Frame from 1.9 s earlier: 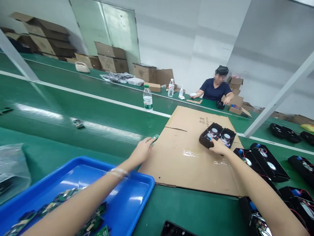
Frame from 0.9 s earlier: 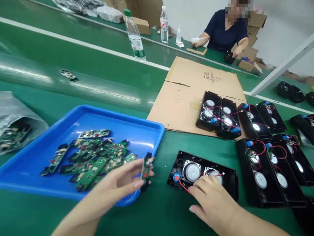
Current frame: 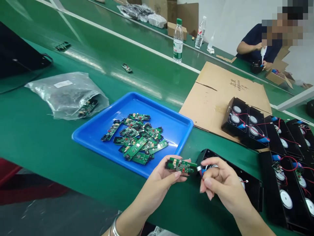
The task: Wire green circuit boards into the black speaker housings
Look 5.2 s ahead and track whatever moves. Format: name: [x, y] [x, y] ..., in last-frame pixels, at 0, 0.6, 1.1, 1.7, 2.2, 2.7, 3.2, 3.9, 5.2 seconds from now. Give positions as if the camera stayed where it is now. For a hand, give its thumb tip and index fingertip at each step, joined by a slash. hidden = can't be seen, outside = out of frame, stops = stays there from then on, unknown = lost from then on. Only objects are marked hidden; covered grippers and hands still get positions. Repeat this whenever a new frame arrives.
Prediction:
green circuit board: [182, 166] [194, 167] [195, 167] [199, 172] [204, 182] [216, 180] [225, 178] [223, 174] [227, 178]
left hand: [185, 171]/[181, 162] [189, 171]/[193, 160] [190, 177]/[193, 162] [194, 183]/[196, 168] [211, 191]/[205, 174] unknown
right hand: [204, 177]/[200, 172] [204, 171]/[198, 171] [209, 171]/[204, 171] [209, 173]/[203, 177] [247, 180]/[235, 177] [248, 181]/[241, 184] [234, 173]/[232, 168] [233, 176]/[229, 180] [231, 177]/[226, 180]

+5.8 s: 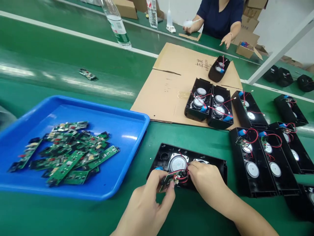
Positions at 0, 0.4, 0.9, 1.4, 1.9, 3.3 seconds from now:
green circuit board: [169, 181] [173, 177] [174, 171] [178, 172] [181, 172] [180, 175]
left hand: [170, 182]/[171, 184] [174, 178]/[173, 182] [178, 172]/[175, 171] [180, 173]/[178, 173] [182, 173]/[183, 171] [181, 176]/[177, 170]
right hand: [192, 171]/[190, 176] [192, 166]/[190, 168] [188, 172]/[185, 177] [189, 170]/[194, 184] [193, 170]/[193, 183] [205, 166]/[201, 152]

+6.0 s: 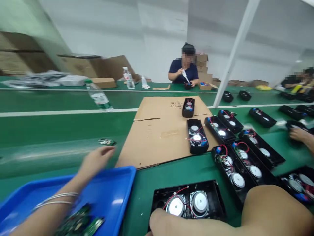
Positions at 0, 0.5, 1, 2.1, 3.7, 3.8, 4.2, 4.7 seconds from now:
green circuit board: [107, 142] [110, 144] [95, 185] outside hidden outside [172, 225] [175, 222]
left hand: [119, 149]/[116, 152] [113, 143]/[108, 146] [101, 184]/[101, 177] outside/[128, 223] unknown

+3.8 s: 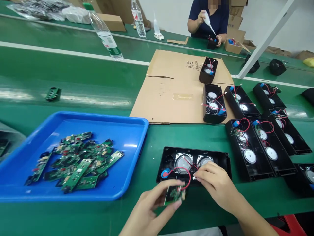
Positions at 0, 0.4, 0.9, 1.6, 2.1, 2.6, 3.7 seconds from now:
green circuit board: [174, 195] [183, 177] [186, 176] [178, 181] [171, 167] [189, 166] [190, 168]
left hand: [180, 200]/[181, 187] [185, 183]/[188, 170] [187, 181]/[192, 170] [182, 184]/[190, 176] [175, 173]/[176, 163] [189, 174]/[193, 169] [191, 173]/[194, 166]
right hand: [199, 175]/[192, 181] [194, 175]/[191, 184] [195, 175]/[192, 185] [189, 173]/[185, 172] [197, 164]/[193, 169] [199, 172]/[195, 178] [204, 170]/[199, 166]

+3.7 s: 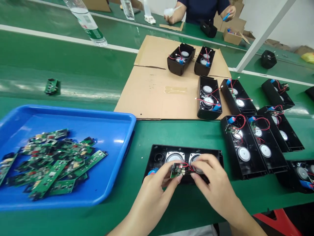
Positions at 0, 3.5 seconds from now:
green circuit board: [52, 87] [85, 84]
left hand: [180, 175]/[185, 167] [94, 80]/[90, 78]
right hand: [195, 172]/[190, 167] [172, 165]/[166, 162]

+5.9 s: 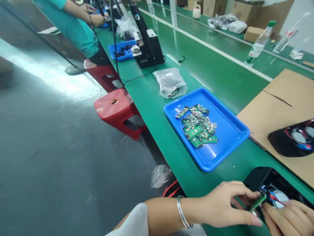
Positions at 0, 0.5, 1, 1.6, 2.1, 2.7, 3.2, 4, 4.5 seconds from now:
green circuit board: [258, 202] [256, 192] [263, 208] [271, 214] [282, 217] [287, 215] [291, 219] [287, 226] [290, 222]
left hand: outside/[266, 202] [272, 215]/[252, 185] [276, 221]/[257, 198] [283, 227]/[264, 203] [291, 228]/[283, 213] [297, 226]/[289, 212] [299, 229]/[295, 218] [290, 228]/[293, 230] [289, 224]/[298, 225]

